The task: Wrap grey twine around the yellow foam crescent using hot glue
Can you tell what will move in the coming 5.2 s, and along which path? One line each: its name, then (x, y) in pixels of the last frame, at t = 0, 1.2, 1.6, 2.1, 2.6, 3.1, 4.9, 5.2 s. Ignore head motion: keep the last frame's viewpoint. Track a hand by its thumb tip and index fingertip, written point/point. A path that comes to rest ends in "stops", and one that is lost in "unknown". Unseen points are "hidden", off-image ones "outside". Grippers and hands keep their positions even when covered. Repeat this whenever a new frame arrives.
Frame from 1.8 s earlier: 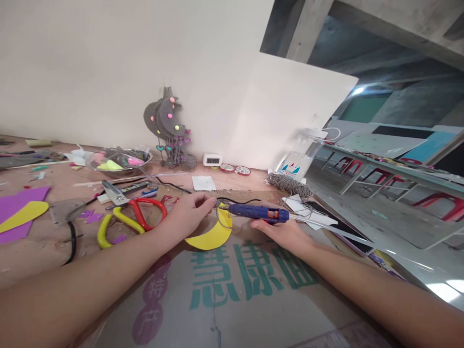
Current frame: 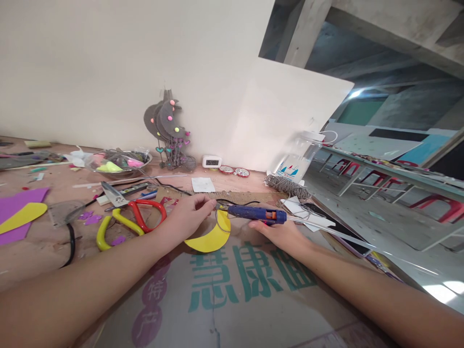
blue hot glue gun: (258, 214) (266, 194) (236, 167) (222, 173) stops
grey twine strand: (218, 219) (219, 218) (220, 220) (219, 221) (219, 219) (222, 218) (228, 201) (224, 203)
right hand: (248, 221)/(249, 218) (260, 200)/(257, 212) (235, 175)/(233, 173) (224, 180)/(229, 182) (236, 233)/(244, 226) (235, 228)/(229, 228) unknown

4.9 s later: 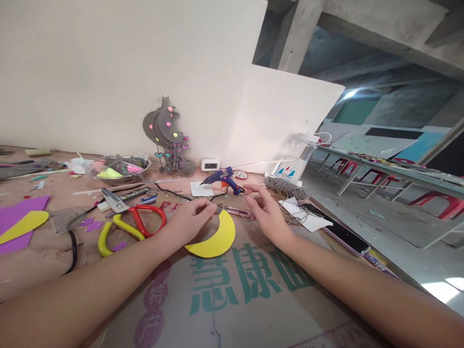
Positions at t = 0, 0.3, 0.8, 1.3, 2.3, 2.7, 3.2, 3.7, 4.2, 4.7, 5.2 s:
yellow foam crescent: (222, 241) (222, 236) (226, 236) (226, 243) (230, 252) (227, 238) (234, 236) (235, 237) (238, 236) (235, 237) (233, 238)
grey twine strand: (226, 204) (223, 206) (225, 205) (226, 209) (225, 216) (220, 207) stops
left hand: (216, 206)/(213, 217) (215, 203)/(211, 215) (217, 207)/(218, 203) (218, 208)/(215, 216) (222, 215)/(220, 223) (216, 204)/(214, 213) (217, 211)/(219, 206) (217, 211)/(219, 206) (217, 212)/(217, 211) stops

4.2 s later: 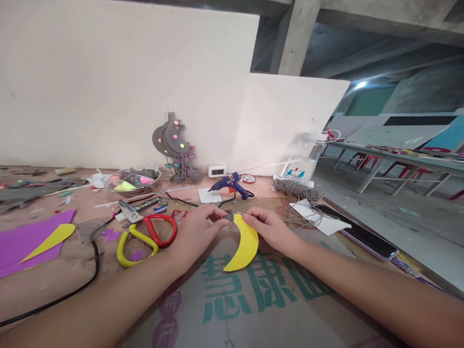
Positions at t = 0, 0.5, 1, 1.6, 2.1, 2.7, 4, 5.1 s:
yellow foam crescent: (248, 245) (245, 246) (243, 247) (234, 258) (237, 257) (238, 251) (234, 256) (234, 254)
grey twine strand: (230, 217) (230, 217) (230, 217) (233, 225) (235, 226) (233, 221) (234, 227) (234, 225)
pink utility knife: hidden hidden hidden (240, 217) (258, 213) (255, 220) (244, 222) (242, 222)
left hand: (226, 221)/(226, 220) (226, 219)/(226, 217) (226, 220)/(225, 218) (227, 224)/(226, 228) (229, 223)/(228, 225) (227, 218)/(226, 220) (230, 228)/(231, 231) (230, 225)/(229, 229)
right hand: (242, 217)/(247, 229) (242, 218)/(248, 229) (241, 220)/(247, 231) (247, 218)/(238, 211) (251, 204)/(250, 206) (241, 219)/(244, 223) (251, 223)/(236, 214) (250, 225)/(237, 215)

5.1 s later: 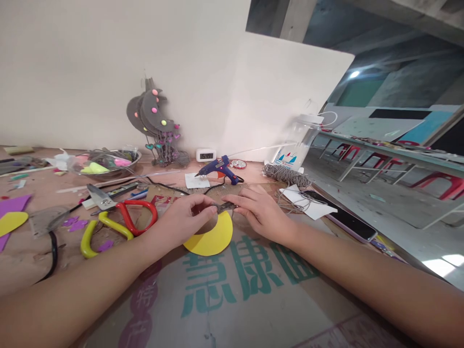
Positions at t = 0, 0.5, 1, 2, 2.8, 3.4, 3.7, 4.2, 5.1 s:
pink utility knife: (230, 205) (229, 204) (229, 204) (229, 205) (228, 205) (231, 200) (244, 192) (229, 202) (245, 191)
right hand: (238, 208)/(224, 198) (237, 207)/(225, 198) (238, 206)/(226, 197) (237, 206)/(226, 200) (236, 208)/(225, 200) (237, 205)/(225, 194) (241, 197)/(234, 183) (236, 207)/(228, 199) (241, 195)/(234, 185)

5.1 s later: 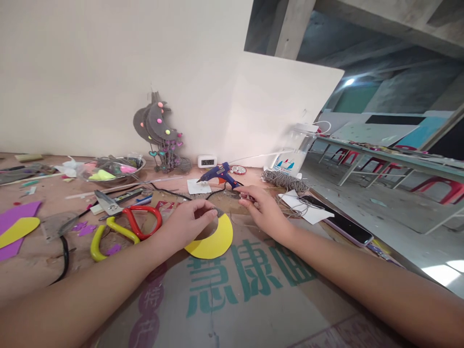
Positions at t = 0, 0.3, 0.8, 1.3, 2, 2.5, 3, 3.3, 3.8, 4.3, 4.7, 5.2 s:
yellow foam crescent: (220, 243) (219, 239) (221, 244) (222, 245) (229, 216) (225, 222) (228, 227) (228, 222) (216, 235) (219, 235) (221, 240) (216, 220)
grey twine strand: (220, 212) (219, 209) (223, 212) (222, 213) (220, 190) (217, 197) (227, 198) (224, 197) (209, 203) (211, 205) (214, 210) (206, 197)
pink utility knife: (245, 196) (237, 187) stops
left hand: (216, 211)/(215, 216) (215, 209)/(213, 213) (218, 213)/(217, 218) (219, 213)/(217, 217) (208, 197)/(210, 204) (209, 193)/(211, 196) (210, 199)/(213, 205) (208, 200)/(211, 205) (202, 203)/(206, 210) (205, 204)/(207, 211) (207, 207)/(209, 216) (198, 197)/(200, 199)
right hand: (241, 200)/(234, 191) (240, 201)/(230, 192) (231, 210)/(231, 215) (236, 203)/(228, 202) (236, 198)/(235, 209) (230, 204)/(232, 214) (231, 206)/(234, 217) (231, 205)/(232, 215) (225, 193)/(216, 186) (227, 202)/(213, 192) (220, 205)/(219, 208) (219, 209)/(220, 210)

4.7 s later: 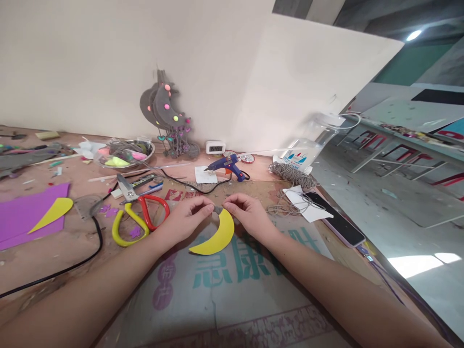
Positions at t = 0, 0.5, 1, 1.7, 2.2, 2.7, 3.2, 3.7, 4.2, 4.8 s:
blue hot glue gun: (227, 163) (227, 163) (227, 163) (227, 163) (227, 163) (226, 162) (213, 161) (264, 173) (248, 210) (246, 211)
yellow foam crescent: (223, 236) (220, 219) (227, 197) (225, 180) (237, 194) (235, 194) (235, 193) (225, 186) stops
grey twine strand: (218, 209) (212, 197) (214, 207) (209, 198) (215, 208) (213, 207) (213, 206) (207, 199) stops
left hand: (212, 207)/(214, 213) (205, 197)/(207, 197) (210, 200)/(209, 213) (207, 198)/(207, 201) (210, 204)/(212, 209) (209, 202)/(212, 208) (209, 201)/(212, 208) (204, 194)/(203, 205) stops
right hand: (224, 205)/(224, 206) (224, 210)/(224, 209) (235, 208)/(229, 208) (238, 194)/(234, 186) (250, 182)/(247, 172) (221, 169)/(224, 165) (210, 168)/(211, 172) (253, 179)/(247, 184) (238, 219)/(240, 219) (236, 220)/(235, 214)

